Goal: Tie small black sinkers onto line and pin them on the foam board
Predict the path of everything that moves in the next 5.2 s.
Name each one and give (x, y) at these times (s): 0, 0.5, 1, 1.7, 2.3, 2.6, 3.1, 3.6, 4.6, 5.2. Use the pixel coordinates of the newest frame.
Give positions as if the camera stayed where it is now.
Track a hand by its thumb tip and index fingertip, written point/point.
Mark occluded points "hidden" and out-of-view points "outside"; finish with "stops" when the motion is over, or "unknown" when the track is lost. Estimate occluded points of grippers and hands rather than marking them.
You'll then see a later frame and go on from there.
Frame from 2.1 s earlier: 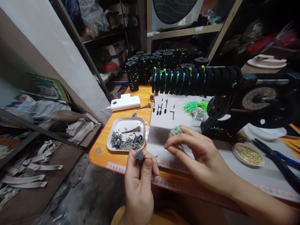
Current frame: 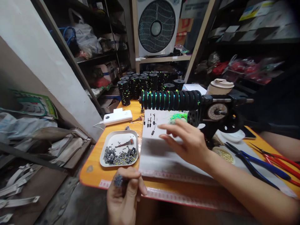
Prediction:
bunch of orange beads on wires: (127, 143) (127, 143) (127, 143) (127, 143) (128, 138) (144, 156) (144, 165) (132, 170) (139, 171) (147, 171)
bunch of dark grey beads: (118, 181) (133, 150) (150, 144) (114, 155) (124, 135) (132, 162) (140, 174) (125, 176) (132, 174) (141, 182)
bunch of pale green beads: hidden hidden hidden (155, 159) (160, 142) (161, 145) (161, 149) (161, 145) (159, 151) (159, 152)
left hand: (134, 177)/(137, 178) (150, 146)/(145, 132) (163, 146)/(163, 153) (122, 152)/(129, 151) (126, 139)/(128, 139) (145, 159)/(144, 156) (148, 168)/(148, 165) (138, 171)/(141, 179) (143, 172)/(145, 178) (146, 174)/(150, 173)
right hand: (164, 132)/(159, 128) (163, 126)/(162, 136) (188, 184)/(188, 189) (155, 173)/(157, 178) (157, 156)/(156, 160) (155, 161)/(151, 162) (157, 166)/(155, 169) (160, 158)/(155, 163) (157, 171)/(153, 176) (161, 172)/(157, 176)

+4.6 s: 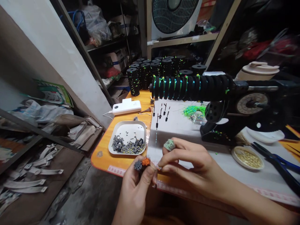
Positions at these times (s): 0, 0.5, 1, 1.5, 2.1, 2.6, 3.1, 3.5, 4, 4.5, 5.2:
bunch of orange beads on wires: (146, 162) (155, 164) (163, 174) (153, 164) (150, 162) (146, 164) (148, 166) (152, 167) (151, 167) (141, 166) (142, 130)
bunch of dark grey beads: (138, 165) (148, 174) (157, 173) (144, 161) (142, 164) (139, 164) (141, 164) (145, 165) (143, 166) (134, 169) (139, 123)
bunch of pale green beads: (169, 145) (170, 146) (166, 149) (167, 146) (174, 141) (177, 144) (175, 141) (173, 148) (175, 145) (171, 148) (179, 136)
left hand: (150, 164)/(152, 170) (153, 167)/(158, 166) (154, 176)/(162, 176) (161, 167)/(162, 177) (160, 162)/(165, 166) (157, 161)/(160, 170) (160, 167)/(161, 171) (166, 171)/(161, 168) (163, 170)/(161, 177) (144, 165)/(143, 167) (142, 132)/(141, 125)
right hand: (166, 166)/(161, 170) (171, 167)/(165, 170) (170, 169)/(167, 174) (167, 166)/(171, 174) (169, 157)/(167, 164) (166, 162)/(162, 160) (169, 160)/(164, 164) (167, 167)/(162, 168) (167, 163)/(163, 167) (173, 161)/(167, 166) (168, 152)/(165, 154)

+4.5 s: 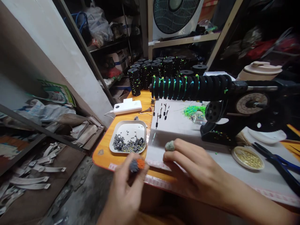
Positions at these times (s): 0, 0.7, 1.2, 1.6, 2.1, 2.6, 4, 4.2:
bunch of orange beads on wires: (140, 164) (141, 130) (154, 138) (156, 146) (154, 145) (155, 143) hidden hidden
bunch of dark grey beads: (134, 166) (139, 123) (149, 131) (148, 131) (151, 129) (151, 134) (149, 141) (149, 141)
bunch of pale green beads: (170, 146) (178, 135) (178, 129) (168, 132) (162, 134) (163, 135) (168, 142) (167, 143)
left hand: (144, 162)/(143, 165) (142, 131)/(142, 124) (150, 135)/(151, 140) (148, 135)/(148, 140) (153, 133)/(154, 139) (152, 138)/(153, 143) (161, 143)/(160, 149) (161, 143)/(160, 149)
right hand: (172, 160)/(166, 164) (166, 150)/(164, 153) (170, 141)/(168, 144) (164, 145)/(161, 147) (158, 146)/(156, 148) (160, 144)/(158, 147) (168, 152)/(163, 159) (168, 153)/(164, 160)

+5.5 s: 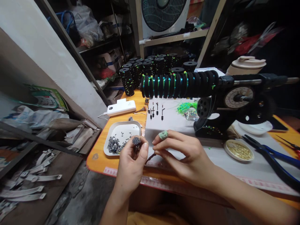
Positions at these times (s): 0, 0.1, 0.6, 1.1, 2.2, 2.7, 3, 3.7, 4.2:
bunch of dark grey beads: (136, 142) (134, 142) (127, 153) (125, 162) (136, 160) (83, 157) (123, 133) (130, 153) (130, 156)
bunch of pale green beads: (163, 135) (162, 133) (166, 132) (166, 134) (165, 139) (162, 143) (162, 146) (165, 143) (165, 145)
left hand: (148, 142)/(148, 146) (146, 141)/(146, 145) (141, 153)/(142, 157) (139, 155)/(141, 159) (145, 157)/(147, 161) (99, 147)/(104, 145) (119, 137)/(127, 137) (151, 155)/(147, 156) (151, 155)/(146, 160)
right hand: (160, 150)/(154, 155) (159, 148)/(155, 153) (160, 149)/(156, 152) (159, 151)/(156, 155) (157, 156)/(152, 157) (160, 159)/(157, 165) (156, 158)/(152, 166) (161, 163)/(168, 169) (161, 165)/(167, 171)

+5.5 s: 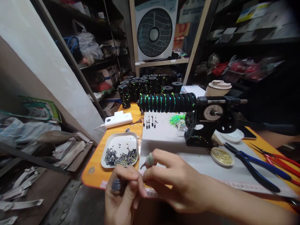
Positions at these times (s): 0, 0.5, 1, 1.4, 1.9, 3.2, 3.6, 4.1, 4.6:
bunch of orange beads on wires: (143, 166) (143, 166) (143, 166) (143, 166) (143, 166) (143, 166) (155, 157) (146, 163) (149, 166)
bunch of dark grey beads: (116, 186) (134, 183) (120, 176) (143, 163) (144, 164) (119, 186) (146, 152) (139, 172) (142, 176)
bunch of pale green beads: (150, 161) (166, 108) (152, 167) (159, 147) (160, 147) (157, 155) (166, 137) (161, 151) (160, 151)
left hand: (135, 178)/(136, 182) (149, 181)/(150, 187) (139, 170)/(135, 167) (152, 163)/(154, 167) (150, 165)/(150, 161) (126, 178)/(130, 183) (148, 157)/(148, 162) (144, 165)/(143, 170) (150, 168)/(149, 175)
right hand: (150, 182)/(145, 185) (164, 121)/(156, 125) (150, 181)/(146, 185) (152, 159)/(149, 165) (156, 164)/(154, 170) (158, 171)/(154, 176) (161, 153)/(164, 158) (156, 167)/(151, 172) (155, 167)/(152, 172)

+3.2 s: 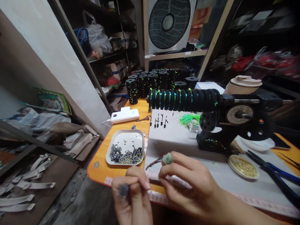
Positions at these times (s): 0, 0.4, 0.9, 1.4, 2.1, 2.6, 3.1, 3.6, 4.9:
bunch of orange beads on wires: (154, 162) (163, 159) (154, 166) (157, 170) (134, 176) (142, 175) (156, 160) hidden (152, 161)
bunch of dark grey beads: (123, 190) (153, 152) (145, 175) (148, 180) (127, 180) (136, 180) (151, 161) (147, 162) (144, 182)
bunch of pale green beads: (167, 159) (179, 139) (172, 156) (170, 154) (167, 161) (169, 161) (176, 148) (175, 147) (168, 157)
left hand: (131, 182)/(135, 187) (155, 159)/(155, 164) (151, 167)/(150, 172) (158, 172)/(157, 180) (144, 175)/(143, 177) (152, 176)/(150, 178) (150, 166)/(154, 157) (153, 162)/(158, 164) (147, 178)/(153, 184)
right hand: (167, 178)/(163, 182) (172, 157)/(176, 164) (165, 173)/(159, 178) (165, 173)/(161, 178) (161, 177)/(155, 180) (162, 177)/(155, 178) (174, 164)/(176, 171) (165, 163)/(161, 164) (163, 173)/(159, 179)

